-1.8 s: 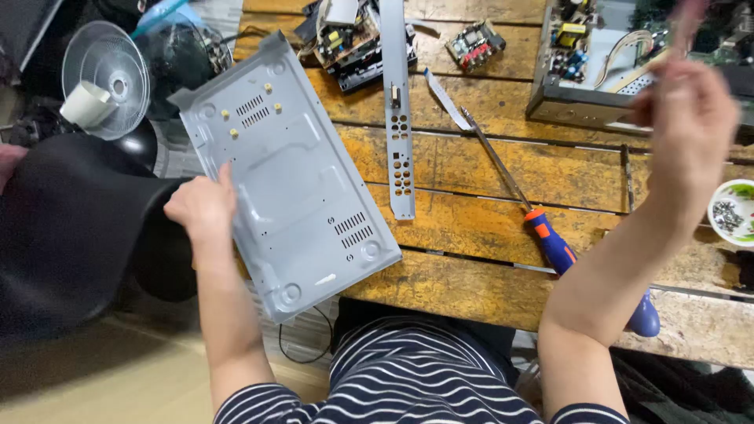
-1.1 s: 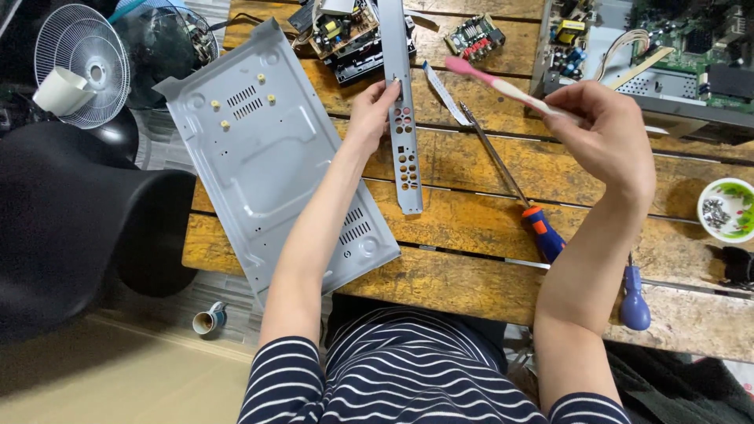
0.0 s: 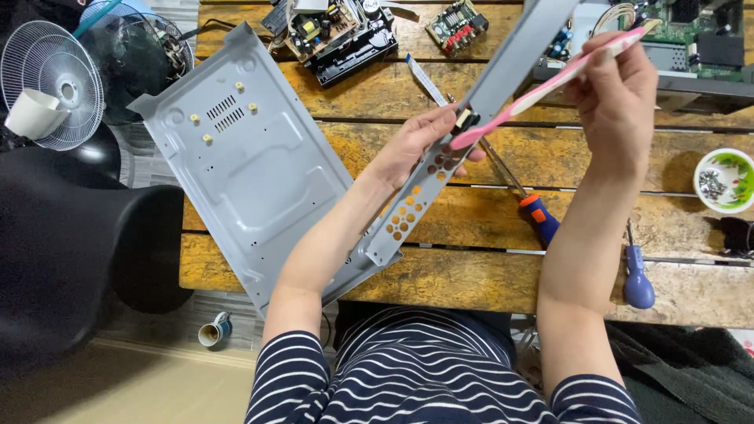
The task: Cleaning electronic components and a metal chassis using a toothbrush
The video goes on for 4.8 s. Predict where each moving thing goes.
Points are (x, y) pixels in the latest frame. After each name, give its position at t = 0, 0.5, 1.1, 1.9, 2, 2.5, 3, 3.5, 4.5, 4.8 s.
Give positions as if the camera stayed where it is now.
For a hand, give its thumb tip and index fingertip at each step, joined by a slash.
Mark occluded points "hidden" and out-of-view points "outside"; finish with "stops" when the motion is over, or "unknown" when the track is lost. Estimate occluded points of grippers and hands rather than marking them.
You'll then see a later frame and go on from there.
pink and white toothbrush: (548, 87) (581, 65) (568, 69) (565, 61) (543, 82) (510, 101) (483, 157) (488, 137) (566, 50) (551, 69)
long narrow gray metal panel with port holes: (474, 115) (473, 122) (472, 119) (444, 96) (443, 93) (418, 73) (382, 63) (421, 73) (440, 95) (451, 99)
left hand: (454, 121)/(476, 105) (454, 122)/(487, 115) (455, 118)/(481, 107) (438, 106)/(445, 76) (440, 107)/(446, 76) (417, 87)/(423, 59) (381, 64)/(384, 37) (412, 75)/(432, 46) (420, 90)/(458, 88) (446, 117)/(453, 101)
right hand: (597, 50)/(585, 52) (645, 34)/(629, 38) (631, 34)/(614, 40) (619, 36)/(612, 45) (586, 51)/(582, 54) (545, 80)/(540, 77) (501, 126)/(497, 119) (517, 103)/(510, 98) (621, 37)/(627, 44) (596, 57)/(606, 52)

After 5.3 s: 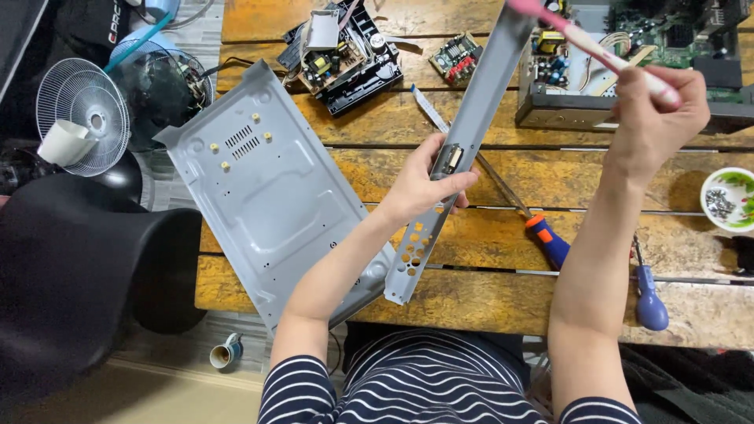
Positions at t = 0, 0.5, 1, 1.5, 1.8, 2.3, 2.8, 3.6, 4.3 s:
pink and white toothbrush: (598, 52) (608, 34) (531, 84) (519, 106) (560, 46) (380, 137) (408, 111) (473, 132) (514, 168)
long narrow gray metal panel with port holes: (462, 144) (465, 154) (436, 134) (430, 128) (412, 119) (383, 109) (408, 98) (401, 87) (399, 84)
left hand: (474, 176)/(464, 145) (482, 195)/(470, 158) (454, 164)/(440, 137) (455, 162)/(431, 123) (428, 137)/(424, 116) (383, 119)/(406, 115) (402, 115)/(405, 89) (387, 103)/(402, 73) (387, 106)/(388, 69)
right hand: (628, 63)/(647, 75) (614, 62)/(621, 56) (567, 109)/(568, 104) (568, 129)/(556, 120) (592, 103)/(583, 101) (392, 188)/(404, 159) (405, 180)/(414, 159) (513, 140)/(510, 131) (545, 150)/(542, 150)

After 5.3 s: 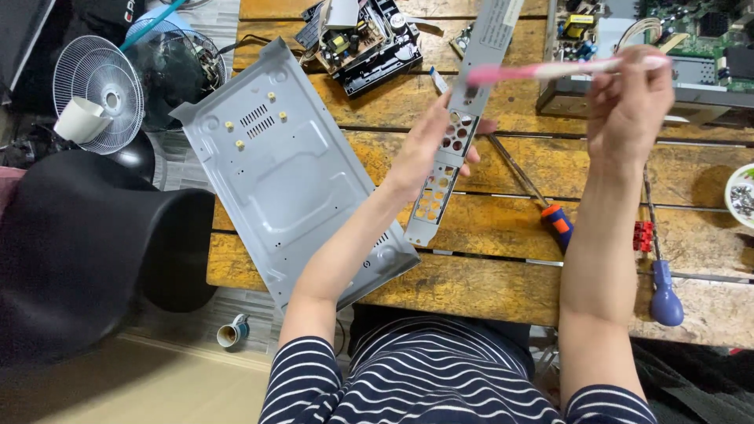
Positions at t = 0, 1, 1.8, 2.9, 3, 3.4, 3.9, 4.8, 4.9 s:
pink and white toothbrush: (565, 69) outside (629, 13) (482, 87) (485, 90) (543, 85) (539, 77) (481, 156) (513, 119)
long narrow gray metal panel with port holes: (474, 85) (510, 112) (461, 96) (423, 78) (423, 83) (418, 85) (446, 97) stops
left hand: (444, 108)/(465, 81) (480, 176)/(479, 112) (431, 112)/(468, 88) (405, 85)/(434, 65) (407, 83)/(435, 67) (402, 84)/(427, 65) (424, 93)/(472, 98) (420, 93)/(451, 80) (425, 96)/(452, 83)
right hand: (632, 48)/(623, 56) outside (667, 49)/(660, 36) (523, 119)/(514, 96) (527, 125)/(513, 106) (594, 96)/(588, 80) (604, 55)/(589, 66) (504, 125)/(498, 128) (549, 82)/(544, 89)

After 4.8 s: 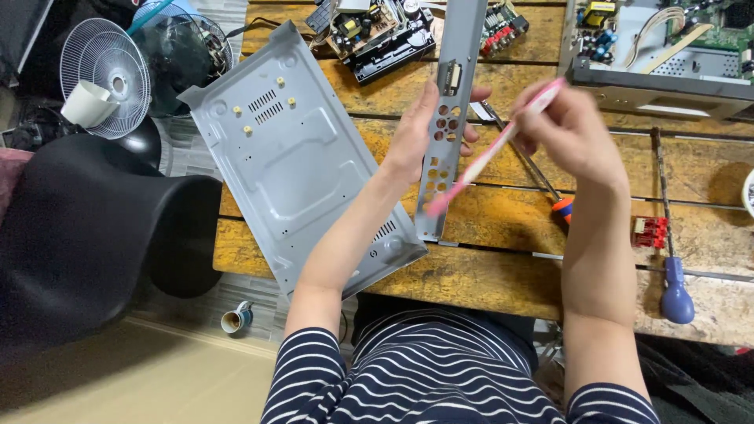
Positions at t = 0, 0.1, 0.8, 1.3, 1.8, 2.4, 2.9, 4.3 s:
pink and white toothbrush: (495, 147) (529, 110) (565, 89) (625, 62) (613, 51) (634, 51) (626, 71) (528, 136)
long narrow gray metal panel with port holes: (455, 80) (457, 81) (460, 82) (467, 85) (472, 86) (446, 75) (448, 74) (434, 86)
left hand: (434, 81)/(466, 68) (439, 84)/(468, 71) (443, 84)/(472, 73) (453, 96)/(464, 64) (462, 111)/(465, 67) (429, 85)/(462, 61) (449, 95)/(449, 55) (437, 99)/(434, 67)
right hand: (520, 115)/(513, 119) (569, 72)/(563, 79) (618, 53)/(609, 66) (703, 42)/(693, 51) (685, 34)/(676, 45) (711, 41)/(705, 48) (710, 52)/(703, 54) (556, 195)/(590, 185)

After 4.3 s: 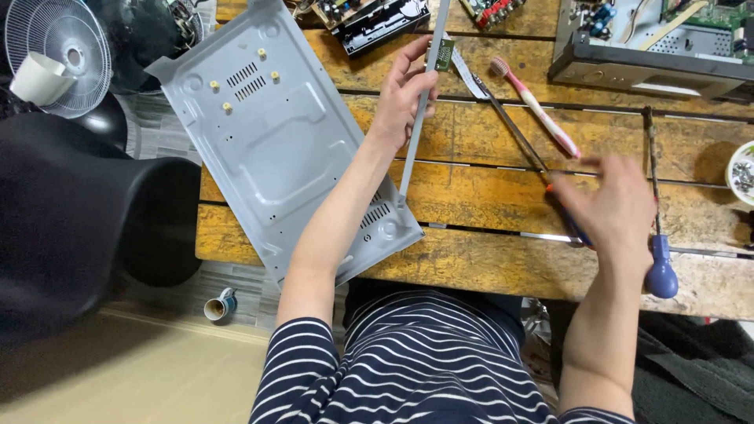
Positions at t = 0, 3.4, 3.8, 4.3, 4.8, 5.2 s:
pink and white toothbrush: (536, 108) (536, 108) (536, 108) (536, 108) (527, 115) (548, 96)
long narrow gray metal panel with port holes: (432, 61) (440, 76) (422, 71) (429, 62) stops
screwdriver with blue and orange handle: (549, 181) (631, 174) (501, 162) (510, 150) (431, 189) (431, 189)
left hand: (435, 75)/(432, 40) (417, 84)/(460, 74) (405, 80)/(444, 64) (414, 77)/(441, 54) stops
right hand: (554, 176)/(586, 166) (702, 224)/(710, 192) (507, 225)/(516, 217) (512, 212)/(512, 192) (543, 149)/(566, 122) (575, 135)/(572, 126)

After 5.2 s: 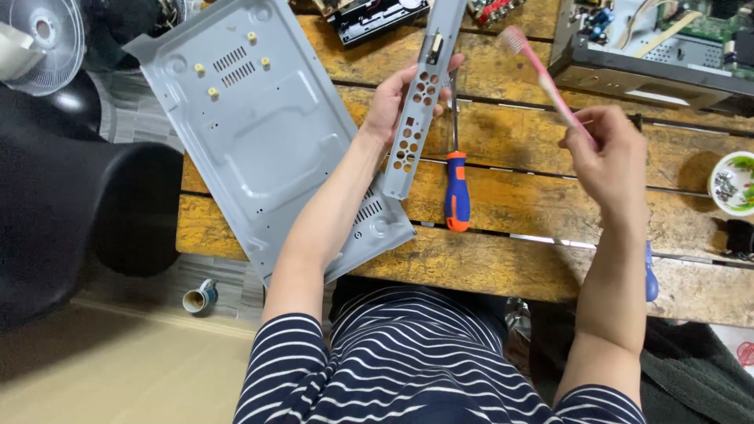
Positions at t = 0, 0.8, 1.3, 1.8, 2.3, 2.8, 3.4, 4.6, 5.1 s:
pink and white toothbrush: (551, 91) (466, 129) (554, 66) (605, 48) outside (730, 42) (598, 83) (597, 77) (668, 49)
long narrow gray metal panel with port holes: (435, 54) (442, 61) (463, 78) (486, 96) (512, 105) (491, 80) (496, 96) (471, 76) (516, 37)
left hand: (419, 68)/(447, 46) (423, 74)/(457, 61) (445, 95)/(475, 72) (469, 109)/(484, 93) (491, 123)/(508, 103) (465, 78)/(492, 69) (478, 101)/(494, 80) (448, 125)/(443, 65) (479, 100)/(484, 31)
right hand: (575, 132)/(572, 123) (493, 104)/(492, 105) (605, 43)/(599, 58) (672, 30)/(657, 33) outside (747, 39)/(730, 41) (656, 56)/(653, 70) (657, 61)/(651, 70) (745, 59)/(747, 59)

